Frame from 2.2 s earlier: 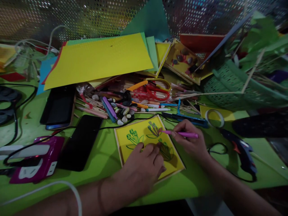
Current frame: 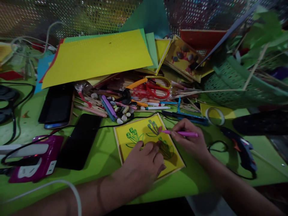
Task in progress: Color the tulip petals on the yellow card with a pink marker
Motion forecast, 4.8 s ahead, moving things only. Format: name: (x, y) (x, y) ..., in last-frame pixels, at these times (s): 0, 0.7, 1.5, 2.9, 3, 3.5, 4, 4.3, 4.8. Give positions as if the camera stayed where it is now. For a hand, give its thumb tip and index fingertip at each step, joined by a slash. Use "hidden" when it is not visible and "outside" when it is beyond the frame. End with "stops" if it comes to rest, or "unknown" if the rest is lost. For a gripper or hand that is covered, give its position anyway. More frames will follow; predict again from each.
pink marker: (181, 133) (181, 132) (179, 133) (181, 131) (181, 132) (181, 130) (184, 128) (172, 136) (169, 136)
right hand: (171, 132)/(175, 135) (172, 130)/(177, 133) (170, 131)/(175, 134) (173, 129)/(178, 132) (172, 130)/(177, 133) (172, 128)/(176, 131) (174, 127)/(176, 126) (163, 137)/(167, 134) (160, 136)/(164, 135)

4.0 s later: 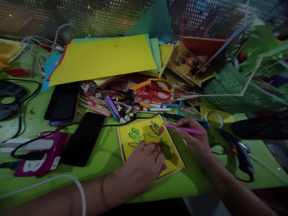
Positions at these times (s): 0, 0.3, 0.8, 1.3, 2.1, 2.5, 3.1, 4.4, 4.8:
pink marker: (184, 129) (173, 136) (170, 137) (168, 137) (174, 137) (175, 137) (171, 138) (174, 137) (169, 138)
left hand: (167, 163)/(158, 159) (163, 165)/(158, 162) (162, 166)/(160, 163) stops
right hand: (175, 129)/(177, 128) (165, 137)/(168, 135) (161, 136)/(165, 136) (161, 136)/(164, 137) (166, 135)/(171, 138) (168, 136)/(172, 138) (164, 137)/(167, 138) (167, 135)/(171, 138) (162, 137)/(164, 137)

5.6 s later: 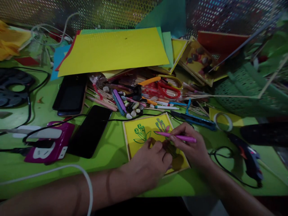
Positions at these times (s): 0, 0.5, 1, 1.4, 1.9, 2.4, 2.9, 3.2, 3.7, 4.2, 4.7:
pink marker: (178, 137) (183, 137) (184, 137) (181, 136) (181, 136) (185, 137) (184, 137) (181, 136) (176, 136) (177, 136) (182, 137)
right hand: (171, 135)/(174, 137) (175, 135)/(179, 138) (176, 134)/(180, 138) (174, 134)/(177, 137) (174, 134)/(177, 137) (177, 135)/(181, 138) (175, 134)/(180, 138) (173, 135)/(176, 137) (169, 135)/(171, 136) (170, 135)/(173, 136) (174, 135)/(178, 138)

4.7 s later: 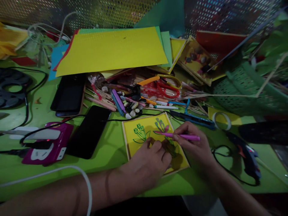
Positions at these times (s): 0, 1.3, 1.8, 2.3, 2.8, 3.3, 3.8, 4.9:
pink marker: (181, 136) (181, 136) (176, 136) (175, 136) (179, 136) (183, 137) (178, 136) (180, 135)
right hand: (174, 134)/(178, 137) (173, 135)/(177, 138) (169, 135)/(172, 136) (168, 135)/(170, 135) (171, 135)/(175, 137) (174, 135)/(179, 138) (170, 135)/(175, 136) (173, 132)/(177, 135)

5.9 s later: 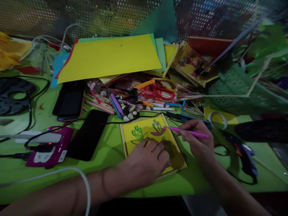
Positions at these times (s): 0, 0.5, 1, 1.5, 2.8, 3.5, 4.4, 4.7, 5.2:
pink marker: (188, 132) (200, 130) (203, 131) (199, 129) (165, 134) (164, 134) stops
left hand: (169, 160)/(163, 157) (132, 114)/(132, 111) (135, 118)/(132, 119) (129, 118)/(132, 117) (129, 125)/(128, 124) (129, 125)/(128, 125) (128, 126)/(126, 125) (156, 176)/(155, 171) (175, 190)/(172, 173)
right hand: (179, 130)/(182, 130) (190, 128)/(194, 127) (194, 128)/(197, 127) (191, 127)/(192, 125) (157, 135)/(161, 133) (156, 135)/(158, 134) (156, 135)/(157, 135) stops

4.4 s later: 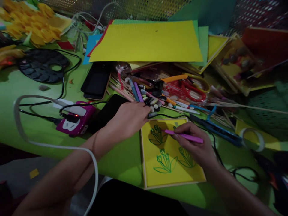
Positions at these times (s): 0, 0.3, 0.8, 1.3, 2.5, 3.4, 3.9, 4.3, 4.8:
left hand: (145, 117)/(144, 116) (168, 175)/(168, 169) (183, 195)/(183, 177) (190, 200)/(191, 170) (193, 204)/(192, 168) stops

